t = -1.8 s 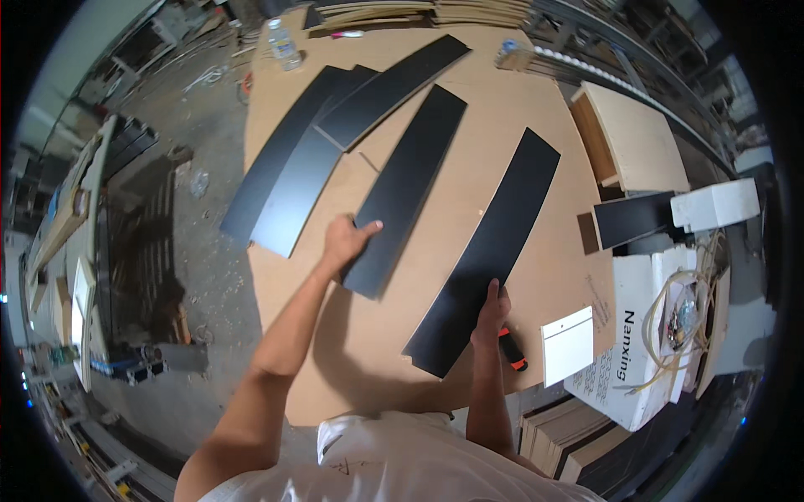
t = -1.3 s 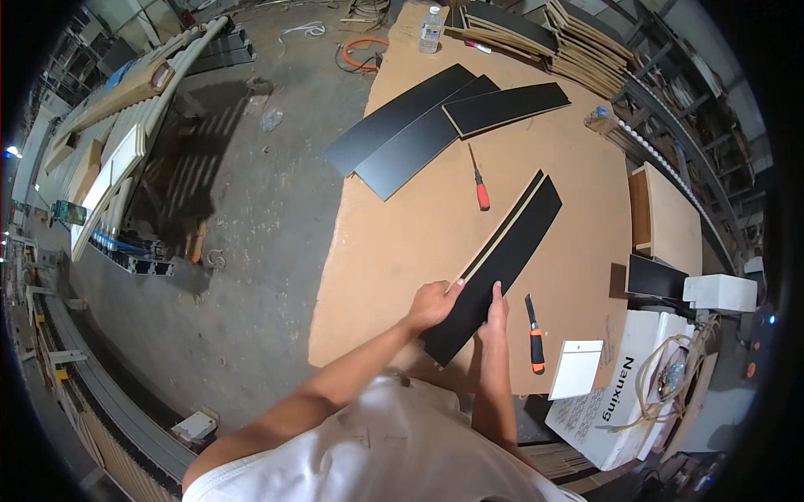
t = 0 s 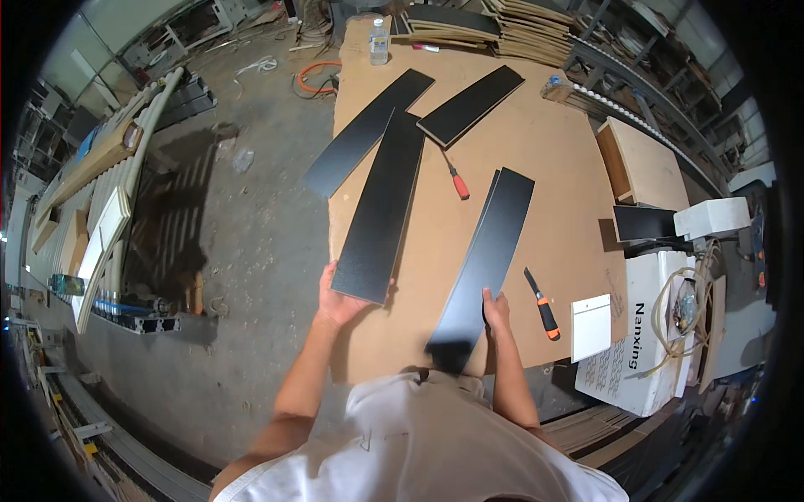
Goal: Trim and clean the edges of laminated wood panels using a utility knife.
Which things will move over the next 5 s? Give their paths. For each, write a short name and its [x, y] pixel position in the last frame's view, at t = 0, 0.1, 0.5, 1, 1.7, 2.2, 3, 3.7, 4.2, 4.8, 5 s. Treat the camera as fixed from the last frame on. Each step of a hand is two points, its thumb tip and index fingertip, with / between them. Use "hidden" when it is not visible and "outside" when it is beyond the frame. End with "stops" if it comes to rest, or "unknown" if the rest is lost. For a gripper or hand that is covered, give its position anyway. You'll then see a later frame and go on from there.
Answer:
long black laminated panel: [381, 203] [384, 215] [387, 237] [396, 253] [386, 239] [392, 240] [329, 221] [361, 154] [333, 133] [327, 138] [337, 142]
left hand: [339, 261]/[376, 258] [342, 275]/[366, 274] [359, 299]/[369, 299] [382, 328]/[388, 325] [370, 322]/[393, 331] [373, 313]/[391, 321] [210, 77]/[250, 112] outside/[371, 11] outside outside/[302, 9] [339, 23]/[302, 20]
right hand: [486, 287]/[496, 295] [484, 294]/[492, 307] [420, 274]/[409, 284] [418, 294]/[412, 305] [382, 303]/[396, 303] [395, 288]/[406, 267] [314, 239]/[265, 152] [443, 97]/[468, 95] [382, 282]/[409, 295] [392, 273]/[437, 216] [346, 224]/[369, 203]

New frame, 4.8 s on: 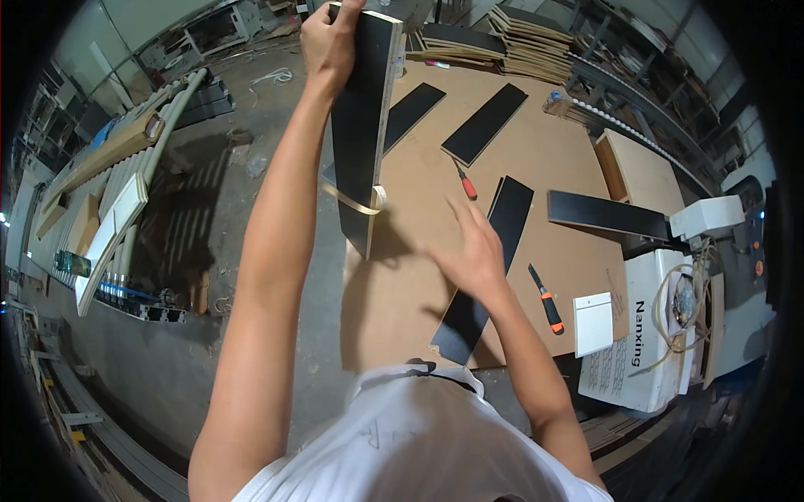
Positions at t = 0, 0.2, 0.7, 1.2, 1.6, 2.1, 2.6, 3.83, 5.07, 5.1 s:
long black laminated panel: [362, 132] [370, 135] [322, 129] [303, 158] [205, 161] [294, 195] [333, 236] [384, 263] [389, 267] [390, 268]
orange and black utility knife: [546, 301] [546, 301] [546, 301] [546, 301] [546, 301] [546, 301] [546, 301] [413, 295] [414, 309] [414, 309]
left hand: outside/[356, 19] [391, 32]/[355, 28] [349, 103]/[295, 86] [260, 57]/[256, 67] [179, 80]/[185, 85] [293, 114]/[291, 127] [334, 164]/[339, 177] [378, 214]/[367, 200] [382, 216]/[372, 204] [381, 215]/[372, 204]
right hand: [417, 247]/[455, 203] [374, 207]/[395, 192] [355, 175]/[361, 178] [403, 286]/[408, 286] [598, 387]/[594, 389] [556, 398]/[559, 395] [492, 304]/[493, 300] [398, 294]/[407, 298] [401, 308]/[411, 314] [401, 308]/[411, 314]

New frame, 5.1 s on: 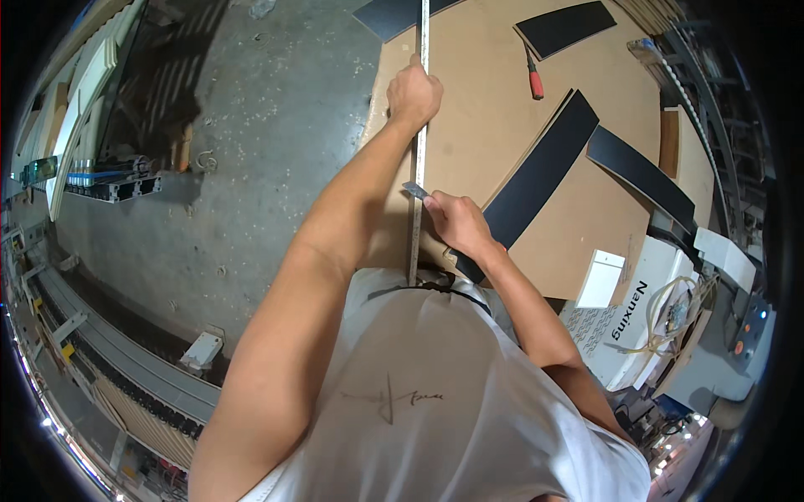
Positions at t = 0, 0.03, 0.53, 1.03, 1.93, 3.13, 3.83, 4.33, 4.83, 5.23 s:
orange and black utility knife: [450, 215] [450, 215] [457, 207] [456, 214] [447, 222] [462, 236] [455, 226] [457, 231] [454, 227] [461, 227]
right hand: [429, 203]/[438, 212] [429, 203]/[437, 211] [428, 202]/[441, 208] [430, 205]/[441, 213] [432, 212]/[440, 219] [438, 219]/[449, 227] [436, 214]/[447, 222] [435, 218]/[445, 224] [437, 216]/[448, 225] [447, 212]/[453, 220]

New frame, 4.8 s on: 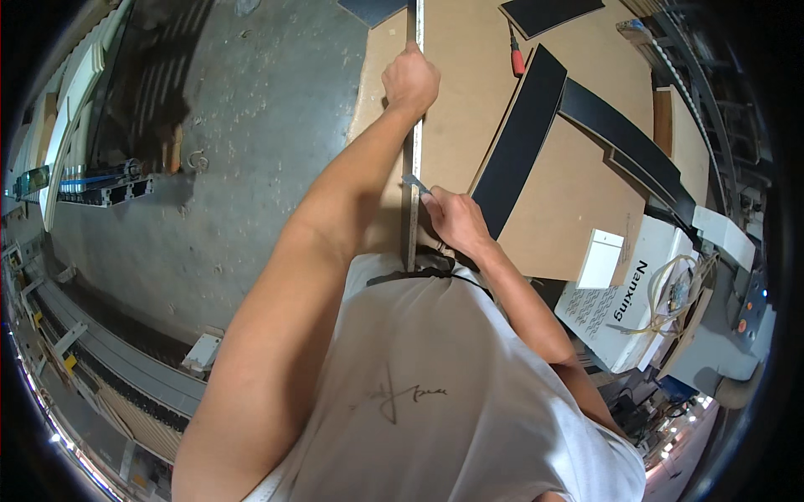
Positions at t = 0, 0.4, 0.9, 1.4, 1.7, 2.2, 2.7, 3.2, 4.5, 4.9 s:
black notched laminated panel: [515, 142] [515, 142] [515, 142] [515, 142] [515, 142] [515, 142] [515, 142] [515, 142] [515, 142] [587, 153]
long black laminated panel: [416, 132] [419, 130] [410, 130] [413, 131] [413, 131] [413, 133] [405, 117] [386, 106] outside outside
black panel with wood edge banding: [627, 134] [627, 134] [627, 134] [627, 134] [627, 134] [627, 134] [627, 134] [627, 134] [627, 134] [685, 165]
orange and black utility knife: [447, 208] [454, 208] [454, 196] [452, 199] [451, 199] [452, 205] [439, 195] [527, 220] [563, 262] [549, 288]
left hand: [423, 64]/[414, 58] [426, 62]/[416, 55] [420, 61]/[412, 54] [421, 61]/[413, 56] [423, 61]/[413, 53] [425, 62]/[415, 55] [421, 62]/[409, 54] [396, 191]/[389, 170] [472, 114]/[460, 98] [468, 192]/[456, 166]
right hand: [430, 198]/[442, 207] [440, 193]/[446, 201] [433, 179]/[436, 190] [424, 186]/[431, 195] [424, 183]/[435, 194] [427, 190]/[439, 199] [416, 192]/[430, 198] [523, 197]/[515, 206] [564, 251]/[578, 260] [602, 140]/[595, 151]

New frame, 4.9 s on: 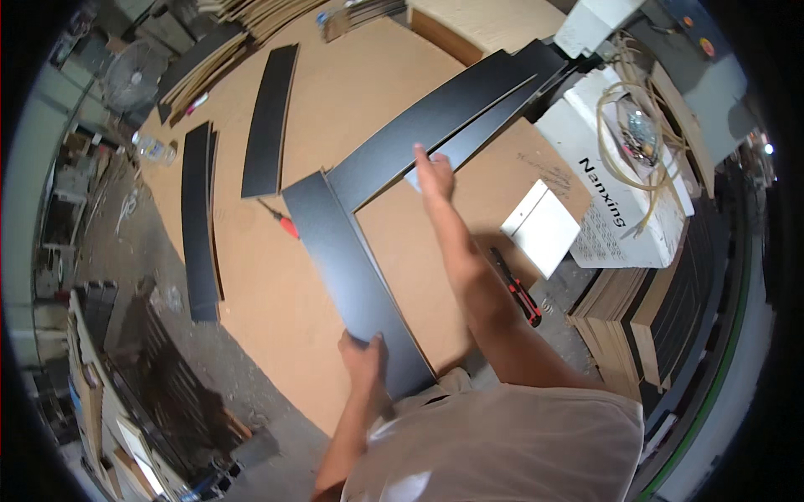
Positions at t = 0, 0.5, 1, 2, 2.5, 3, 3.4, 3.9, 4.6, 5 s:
black notched laminated panel: [354, 282] [321, 341] stops
black panel with wood edge banding: [430, 125] [444, 142] [363, 322] [228, 425] [222, 430] [191, 456] [199, 449] [239, 500] outside [274, 481]
left hand: [377, 338]/[354, 329] [351, 329]/[335, 324] [369, 316]/[374, 295] [265, 362]/[261, 345] [249, 374]/[254, 348] [250, 385]/[254, 384] [243, 385]/[242, 357] [226, 447]/[207, 386] [215, 480]/[179, 404] [210, 469]/[188, 401]
right hand: [418, 152]/[431, 160] [461, 155]/[461, 163] [462, 293]/[441, 279] [418, 360]/[419, 351] [415, 362]/[416, 348] [420, 398]/[420, 375] [430, 380]/[427, 369] [383, 420]/[375, 427] [377, 426]/[355, 426] [373, 437]/[351, 418]

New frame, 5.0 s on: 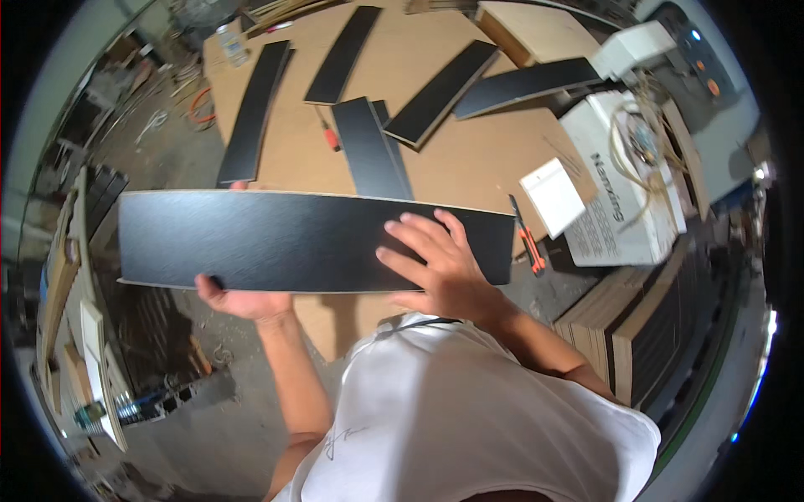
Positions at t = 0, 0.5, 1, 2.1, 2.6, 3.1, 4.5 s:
black panel with wood edge banding: [314, 241] [315, 260] [314, 282] [289, 275] [331, 223] [363, 193] [328, 204]
left hand: [199, 278]/[216, 199] [161, 292]/[179, 201] [160, 306]/[158, 282] [173, 298]/[173, 268] [252, 213]/[275, 195] [398, 207]/[381, 199] [325, 249]/[297, 248]
right hand: [397, 294]/[390, 251] [461, 236]/[457, 230] [469, 280]/[477, 254] [462, 262]/[463, 252] [438, 259]/[448, 251] [424, 263]/[425, 257] [407, 263]/[416, 246]

